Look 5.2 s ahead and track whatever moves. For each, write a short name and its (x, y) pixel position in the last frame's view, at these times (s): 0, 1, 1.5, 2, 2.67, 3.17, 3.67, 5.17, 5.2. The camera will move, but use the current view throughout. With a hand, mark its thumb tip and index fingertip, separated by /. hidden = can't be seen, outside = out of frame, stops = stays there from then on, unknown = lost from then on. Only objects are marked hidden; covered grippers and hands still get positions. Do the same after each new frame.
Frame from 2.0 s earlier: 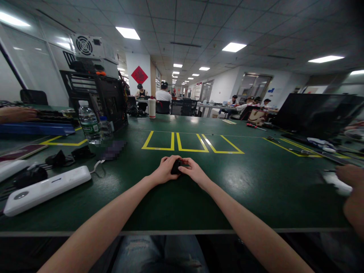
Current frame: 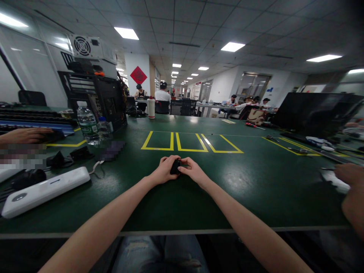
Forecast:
black computer mouse: (175, 167) (175, 167) (176, 167) (177, 166) (179, 165) (110, 193) (57, 209) (174, 166) (174, 166)
left hand: (178, 175)/(182, 160) (179, 175)/(182, 160) (178, 175)/(182, 159) (179, 174)/(181, 159) (179, 171)/(178, 159) (109, 203)/(118, 180) (66, 212)/(73, 185) (177, 174)/(180, 160) (177, 174)/(180, 160)
right hand: (179, 168)/(180, 163) (180, 168)/(180, 162) (180, 169)/(181, 163) (183, 167)/(181, 162) (184, 174)/(184, 164) (116, 201)/(117, 182) (50, 215)/(64, 198) (178, 169)/(177, 163) (178, 168)/(177, 163)

